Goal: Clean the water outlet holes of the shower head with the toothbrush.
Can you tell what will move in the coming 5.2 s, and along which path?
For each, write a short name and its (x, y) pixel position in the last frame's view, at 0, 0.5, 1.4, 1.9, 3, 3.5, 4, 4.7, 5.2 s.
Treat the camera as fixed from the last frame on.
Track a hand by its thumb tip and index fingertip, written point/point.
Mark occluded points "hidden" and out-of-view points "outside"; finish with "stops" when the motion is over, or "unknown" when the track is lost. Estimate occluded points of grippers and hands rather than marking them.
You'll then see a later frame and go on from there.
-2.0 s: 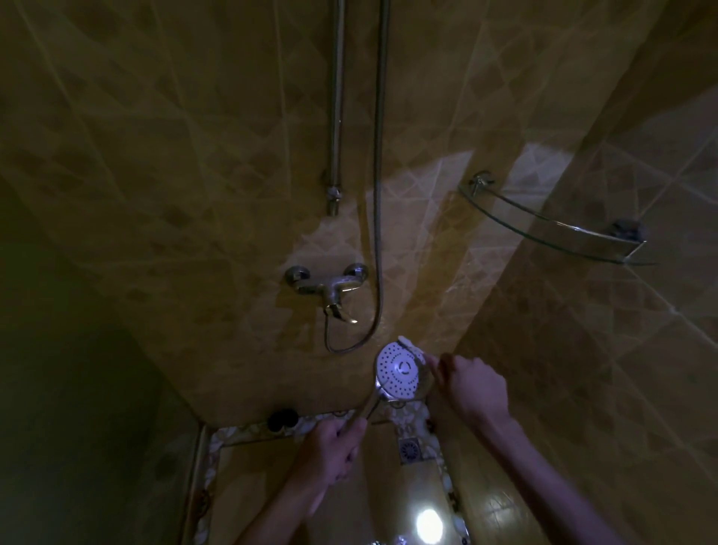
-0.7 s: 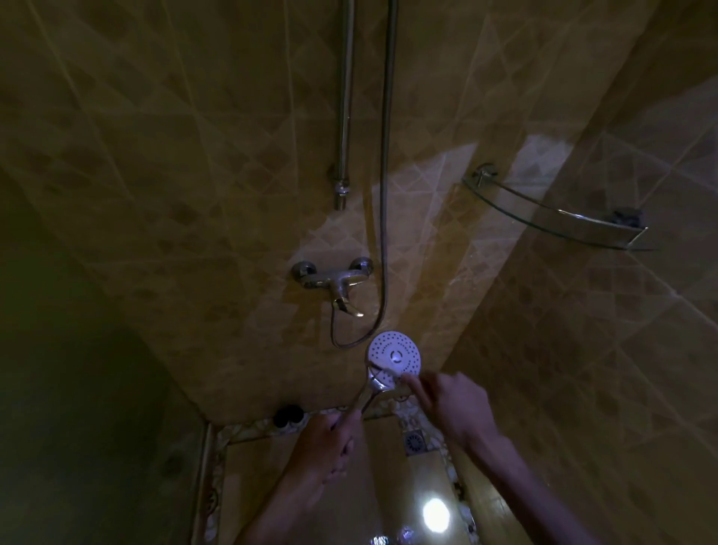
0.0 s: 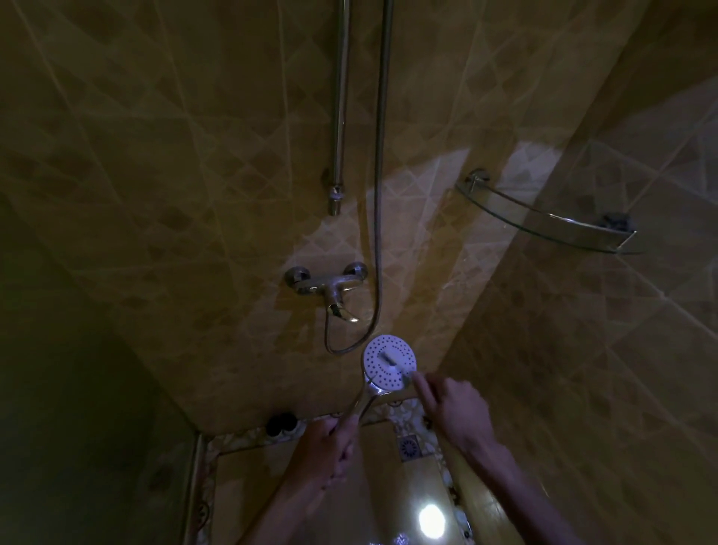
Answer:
chrome handheld shower head: (384, 374) (375, 367) (383, 364) (386, 366) (399, 375) (404, 367) (402, 364) (408, 365) (418, 353)
white toothbrush: (406, 373) (391, 395) (415, 379) (438, 358) (422, 384) (430, 357) (432, 330) (431, 336) (454, 328)
left hand: (360, 418)/(352, 443) (353, 408)/(352, 434) (363, 406)/(366, 424) (364, 411)/(363, 433) (372, 420)/(372, 439) (376, 410)/(372, 430) (376, 407)/(375, 427) (382, 405)/(377, 425) (390, 394)/(390, 409)
right hand: (413, 376)/(427, 393) (403, 401)/(415, 406) (425, 389)/(436, 400) (444, 367)/(450, 381) (435, 388)/(451, 406) (440, 355)/(460, 378) (439, 329)/(459, 354) (440, 337)/(459, 356) (464, 331)/(478, 355)

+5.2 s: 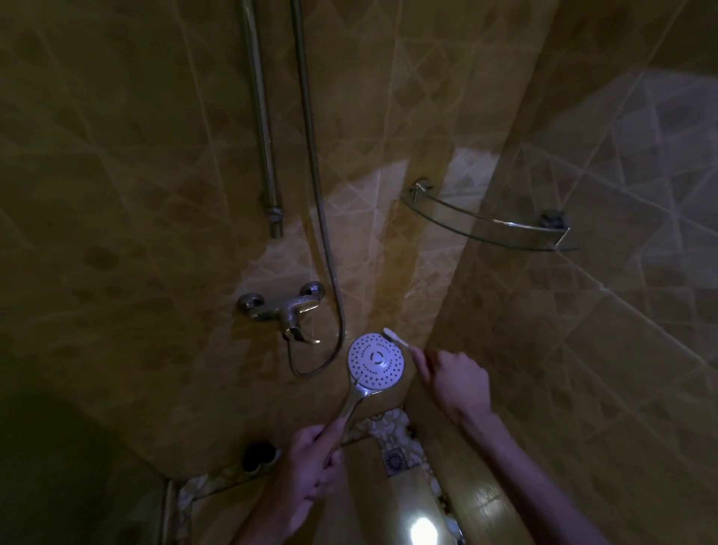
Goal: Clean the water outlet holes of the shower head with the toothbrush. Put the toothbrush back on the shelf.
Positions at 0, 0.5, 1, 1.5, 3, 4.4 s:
chrome handheld shower head: (370, 374) (370, 364) (375, 359) (381, 356) (379, 308) (208, 84)
white toothbrush: (405, 344) (404, 356) (407, 369) (406, 382) (483, 211) hidden
left hand: (343, 424)/(346, 439) (346, 409)/(347, 429) (352, 400)/(353, 419) (359, 399)/(361, 418) (368, 358)/(371, 373) (219, 177)/(237, 192)
right hand: (414, 346)/(433, 368) (410, 361)/(424, 382) (414, 377)/(423, 391) (414, 388)/(425, 403) (503, 214)/(502, 206) (344, 70)/(336, 80)

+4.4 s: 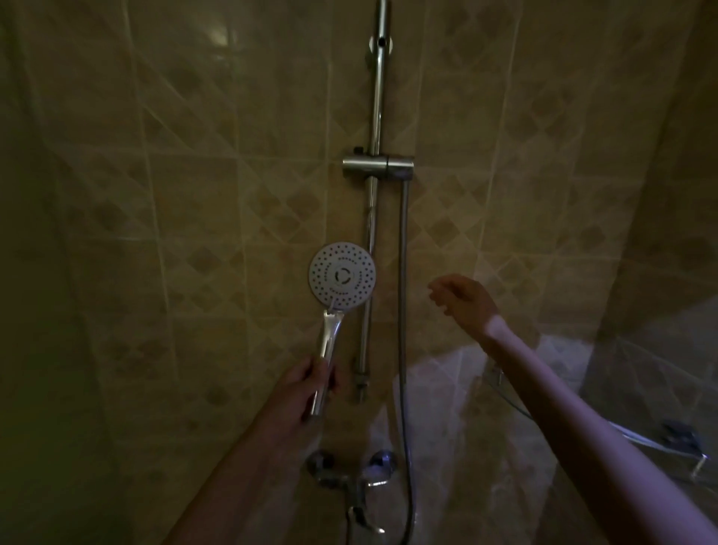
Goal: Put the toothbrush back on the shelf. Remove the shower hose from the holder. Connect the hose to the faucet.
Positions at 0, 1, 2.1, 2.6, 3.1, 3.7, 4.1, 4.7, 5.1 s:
chrome handheld shower head: (338, 298) (291, 254) (332, 314) (319, 389) (280, 511) outside outside outside outside
flexible metal shower hose: (404, 410) (414, 371) (430, 418) outside outside outside outside outside outside
left hand: (330, 364)/(340, 375) (300, 317)/(310, 324) (335, 377)/(341, 387) (318, 457)/(324, 469) outside outside outside outside outside
right hand: (436, 285)/(429, 289) (414, 193)/(409, 199) (440, 259)/(424, 263) (397, 415)/(383, 422) (366, 535)/outside (363, 541)/outside (351, 542)/outside outside outside

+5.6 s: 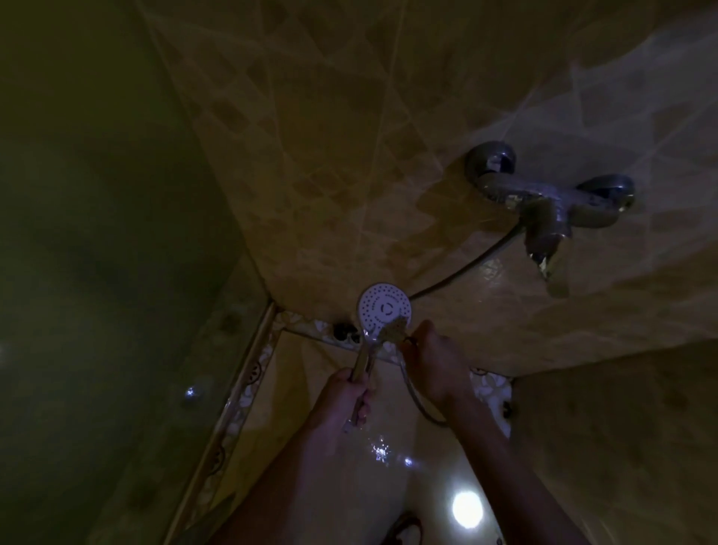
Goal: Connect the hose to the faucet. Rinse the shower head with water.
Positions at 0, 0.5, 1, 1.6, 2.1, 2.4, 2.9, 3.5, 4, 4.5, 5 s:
chrome handheld shower head: (378, 329) (378, 332) (372, 330) (366, 326) (370, 328) (374, 325) (368, 330) (376, 326) (371, 325) (364, 325) (359, 325)
flexible metal shower hose: (432, 289) (422, 298) (409, 297) (417, 298) (419, 293) (423, 285) (417, 296) (426, 285) (418, 296) (418, 298) (412, 295)
left hand: (366, 379)/(366, 387) (365, 383)/(364, 388) (360, 383)/(359, 388) (354, 380)/(350, 385) (360, 381)/(357, 384) (363, 380)/(360, 385) (358, 383)/(355, 388) (365, 381)/(362, 386) (359, 379)/(356, 383) (353, 378)/(351, 382) (347, 378)/(345, 381)
right hand: (405, 341)/(416, 342) (416, 334)/(428, 332) (409, 320)/(423, 321) (403, 327)/(417, 326) (406, 317)/(416, 309) (387, 339)/(397, 332) (387, 340)/(398, 338) (385, 337)/(394, 330) (392, 335)/(406, 332) (398, 326)/(410, 327) (395, 318)/(407, 315)

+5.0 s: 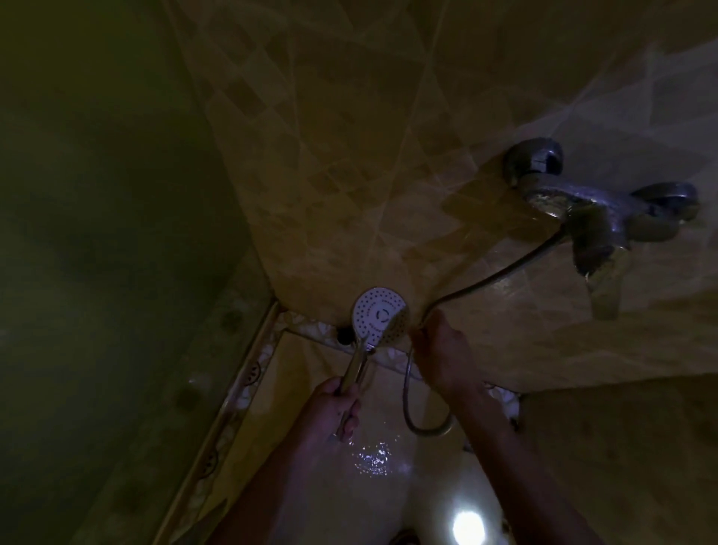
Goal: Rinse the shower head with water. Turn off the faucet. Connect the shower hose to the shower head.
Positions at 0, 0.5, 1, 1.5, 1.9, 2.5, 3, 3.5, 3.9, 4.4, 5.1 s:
chrome handheld shower head: (372, 334) (381, 335) (397, 336) (420, 325) (447, 307) (485, 306) (690, 261) hidden hidden hidden hidden
flexible metal shower hose: (433, 305) (441, 312) (420, 396) (458, 451) (503, 457) (558, 450) outside hidden hidden hidden hidden
chrome faucet lever: (605, 283) (605, 283) (605, 283) (605, 283) (595, 270) (600, 276) outside stops
left hand: (357, 392)/(355, 396) (365, 393)/(360, 398) (381, 394)/(378, 400) (401, 391)/(404, 396) (426, 381)/(430, 384) (455, 399)/(461, 409) (621, 497)/(656, 536) unknown
right hand: (413, 329)/(426, 326) (416, 343)/(429, 342) (434, 349)/(448, 352) (495, 333)/(497, 364) (563, 312)/(569, 343) (588, 304)/(595, 330) outside unknown

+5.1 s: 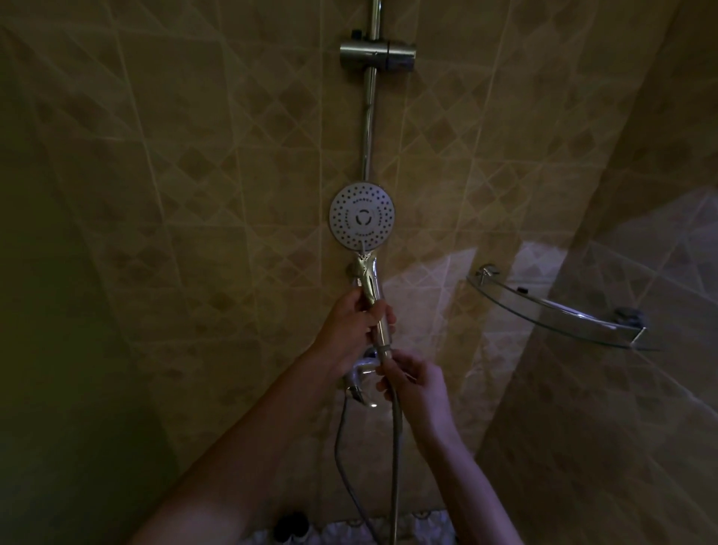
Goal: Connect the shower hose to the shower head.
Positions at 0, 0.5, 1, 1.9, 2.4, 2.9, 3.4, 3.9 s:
chrome handheld shower head: (365, 240) (351, 248) (353, 251) (372, 247) (363, 246) (371, 255) (377, 250) (353, 260)
flexible metal shower hose: (395, 489) (379, 492) (388, 495) (374, 488) (389, 485) (380, 478) (387, 479) (391, 486)
left hand: (387, 305)/(387, 301) (377, 308)/(388, 303) (372, 296)/(377, 300) (373, 300)/(387, 290) (395, 300)/(391, 301) (400, 312)/(377, 293) (382, 314)/(382, 298) (388, 305)/(385, 301)
right hand: (388, 361)/(376, 363) (388, 366)/(372, 376) (393, 365)/(378, 377) (388, 367)/(369, 375) (397, 364)/(377, 376) (390, 364)/(372, 375) (390, 366)/(373, 377) (396, 371)/(377, 382)

